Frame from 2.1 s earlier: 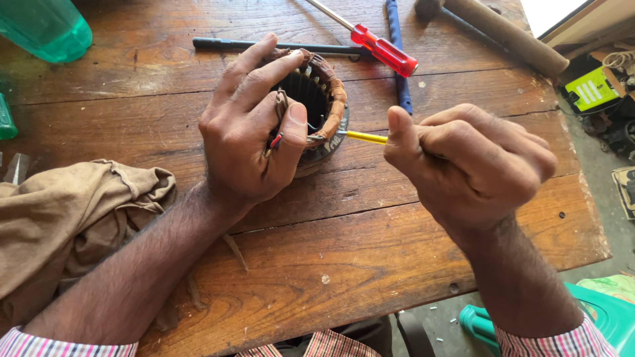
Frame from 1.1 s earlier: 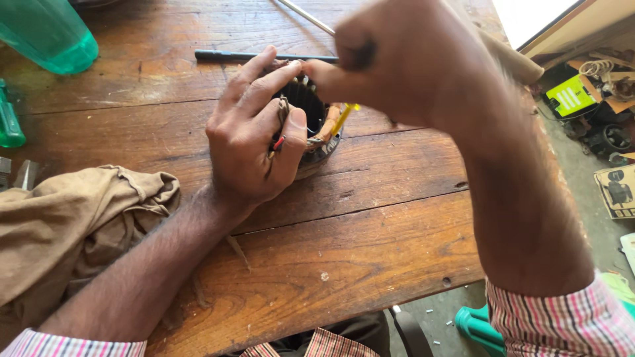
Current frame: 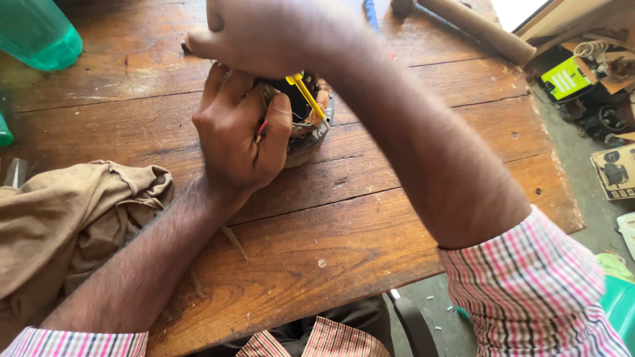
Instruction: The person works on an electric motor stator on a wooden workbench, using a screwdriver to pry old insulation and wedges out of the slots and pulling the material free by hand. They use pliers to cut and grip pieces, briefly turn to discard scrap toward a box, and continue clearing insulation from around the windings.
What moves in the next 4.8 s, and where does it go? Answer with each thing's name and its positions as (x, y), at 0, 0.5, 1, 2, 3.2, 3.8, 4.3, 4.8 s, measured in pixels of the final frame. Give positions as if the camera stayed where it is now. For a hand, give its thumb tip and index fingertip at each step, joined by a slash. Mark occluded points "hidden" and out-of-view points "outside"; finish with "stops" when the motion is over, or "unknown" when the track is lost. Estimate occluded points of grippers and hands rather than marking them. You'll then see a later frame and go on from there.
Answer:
electric motor stator: (298, 114) (294, 109) (286, 109) (287, 109) (287, 103) stops
yellow tester screwdriver: (301, 87) (338, 74) (339, 85) (348, 82) (338, 80) hidden hidden (315, 129)
left hand: (278, 101)/(276, 95) (278, 100)/(278, 96) (269, 101)/(269, 95) (269, 102)/(271, 100) (265, 101)/(269, 100) (265, 100)/(268, 104) (269, 102)/(274, 95) (267, 95)/(271, 96)
right hand: (196, 50)/(242, 47) outside/(326, 37) (330, 11)/(331, 39) outside/(338, 24) outside/(326, 3) unknown

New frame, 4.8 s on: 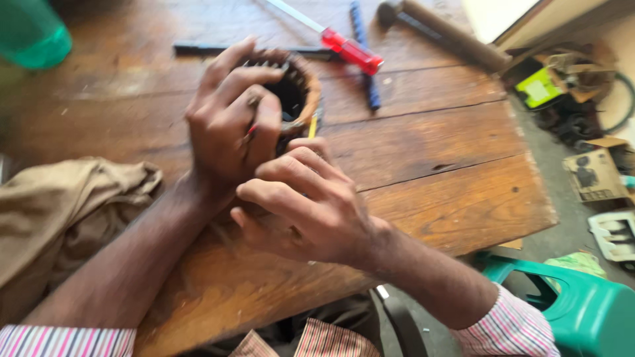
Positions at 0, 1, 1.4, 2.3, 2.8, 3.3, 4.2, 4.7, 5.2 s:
electric motor stator: (286, 102) (289, 103) (291, 103) (292, 99) (292, 99) (291, 98) (295, 113) (296, 112) (291, 93)
yellow tester screwdriver: (313, 129) (364, 90) (393, 84) (356, 106) (399, 96) (325, 104) (318, 102) (320, 103) (401, 25)
left hand: (264, 98)/(268, 99) (269, 102)/(271, 108) (273, 99)/(275, 106) (274, 97)/(276, 103) (273, 95)/(278, 97) (275, 95)/(276, 100) (278, 86)/(279, 88) (278, 92)/(276, 93) (278, 93)/(275, 100)
right hand: (238, 210)/(254, 201) (452, 9)/(424, 57) (454, 30)/(420, 78) (455, 49)/(414, 83) (446, 44)/(409, 84) outside/(361, 33) outside/(262, 6) (238, 28)/(253, 40) outside

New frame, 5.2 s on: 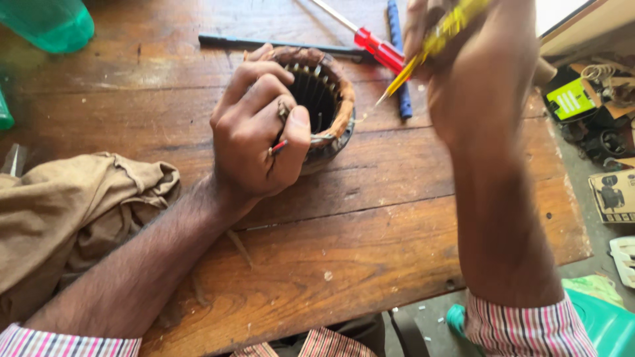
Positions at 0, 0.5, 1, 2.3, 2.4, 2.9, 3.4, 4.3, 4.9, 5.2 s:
yellow tester screwdriver: (437, 42) (414, 98) (411, 100) (438, 147) (414, 132) (447, 134) (442, 153) (440, 146) (434, 123) (437, 121)
left hand: (297, 109)/(294, 115) (293, 110)/(291, 119) (297, 110)/(293, 118) (298, 106)/(292, 115) (295, 109)/(291, 117) (297, 105)/(291, 115) (298, 104)/(293, 111) (300, 105)/(293, 113) (337, 134)/(316, 109) (342, 129)/(325, 117)
right hand: outside (459, 55)/(444, 66) (450, 64)/(440, 71) (468, 117)/(492, 111) (438, 112)/(471, 110) (440, 113)/(460, 100) (402, 121)/(423, 104) (455, 123)/(441, 84) (477, 104)/(481, 102) (479, 106)/(486, 102)

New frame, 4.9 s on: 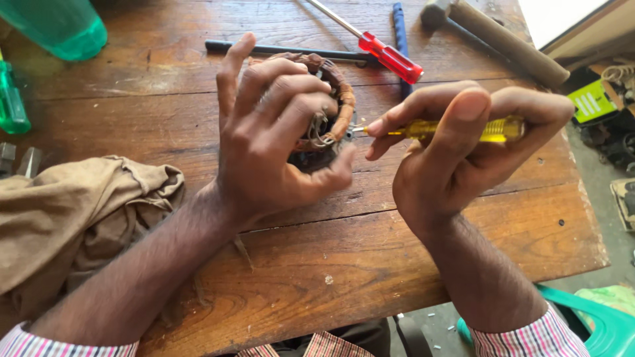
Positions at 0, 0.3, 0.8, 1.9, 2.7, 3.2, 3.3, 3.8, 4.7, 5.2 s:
yellow tester screwdriver: (432, 130) (448, 127) (426, 149) (429, 123) (391, 117) (428, 103) (452, 90) (388, 151) (385, 150) (380, 136)
left hand: (337, 140)/(316, 116) (342, 135)/(326, 123) (321, 126)/(307, 122) (315, 129)/(312, 126) (318, 126)/(312, 116) (317, 123)/(315, 112) (315, 122)/(315, 113) (319, 120)/(319, 110) (315, 122)/(314, 118) (312, 120)/(312, 124)
right hand: (473, 111)/(480, 108) (475, 112)/(486, 108) (450, 142)/(448, 124) (438, 93)/(445, 93) (397, 88)/(395, 89) (425, 62)/(418, 61) (389, 69)/(392, 77) (347, 161)/(346, 133) (346, 130)/(369, 161) (379, 118)/(394, 127)

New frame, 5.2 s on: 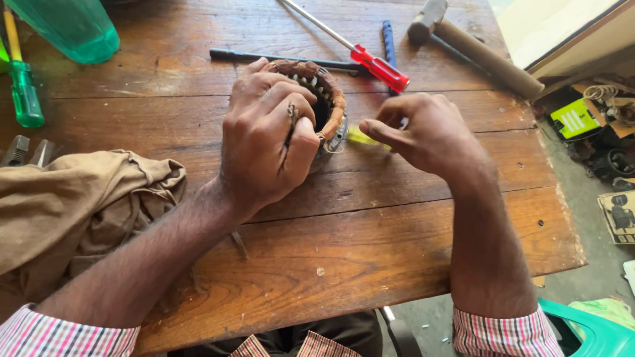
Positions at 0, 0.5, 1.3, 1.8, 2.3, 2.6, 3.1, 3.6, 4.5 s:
electric motor stator: (310, 114) (314, 95) (295, 113) (295, 113) (295, 113) (295, 113) (295, 113) (309, 123) (322, 119)
yellow tester screwdriver: (367, 137) (366, 209) stops
brown cloth rag: (74, 213) (74, 213) (95, 232) (110, 245) (117, 230) (110, 242) (196, 267) stops
yellow-handled pliers: (30, 153) (30, 153) (30, 153) (16, 171) (4, 188) outside (391, 158) (419, 184) (396, 205)
left hand: (305, 119)/(305, 123) (323, 116)/(318, 111) unknown
right hand: (368, 123)/(382, 132) (391, 63)/(396, 63) (342, 87)/(328, 78) (100, 253)/(60, 206) (181, 331)/(149, 286) outside/(145, 292) (472, 306)/(363, 284) (427, 230)/(423, 197) (402, 253)/(417, 222)

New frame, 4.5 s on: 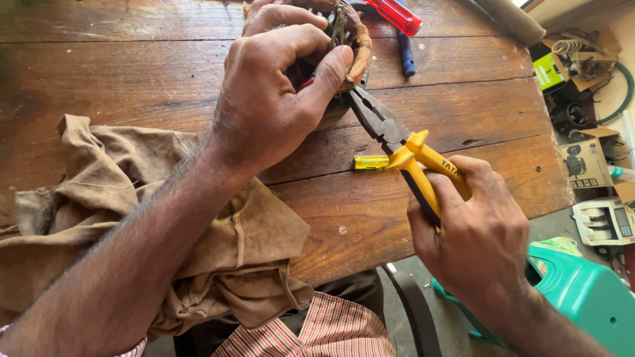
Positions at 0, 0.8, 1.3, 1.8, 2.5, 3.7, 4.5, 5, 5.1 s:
electric motor stator: (332, 60) (325, 57) (301, 76) (300, 69) (299, 69) (298, 69) (287, 67) (286, 64) (282, 64)
yellow-handled pliers: (409, 154) (389, 171) (366, 160) (373, 119) (366, 161) (381, 146) (391, 125) (365, 116) (363, 121)
left hand: (338, 58)/(328, 53) (334, 59)/(323, 56) (298, 21)/(268, 59) (290, 18)/(256, 61) (291, 22)/(261, 59) (290, 24)/(267, 65) (285, 83)/(272, 76) (247, 94)/(232, 76) (244, 94)/(233, 76)
right hand: (416, 202)/(432, 170) (437, 208)/(418, 219) (375, 196)/(390, 190) (382, 135)/(406, 131) (388, 235)/(373, 169) (412, 180)/(394, 179) (407, 165)/(412, 120) (392, 170)/(389, 115) (393, 175)/(388, 117)

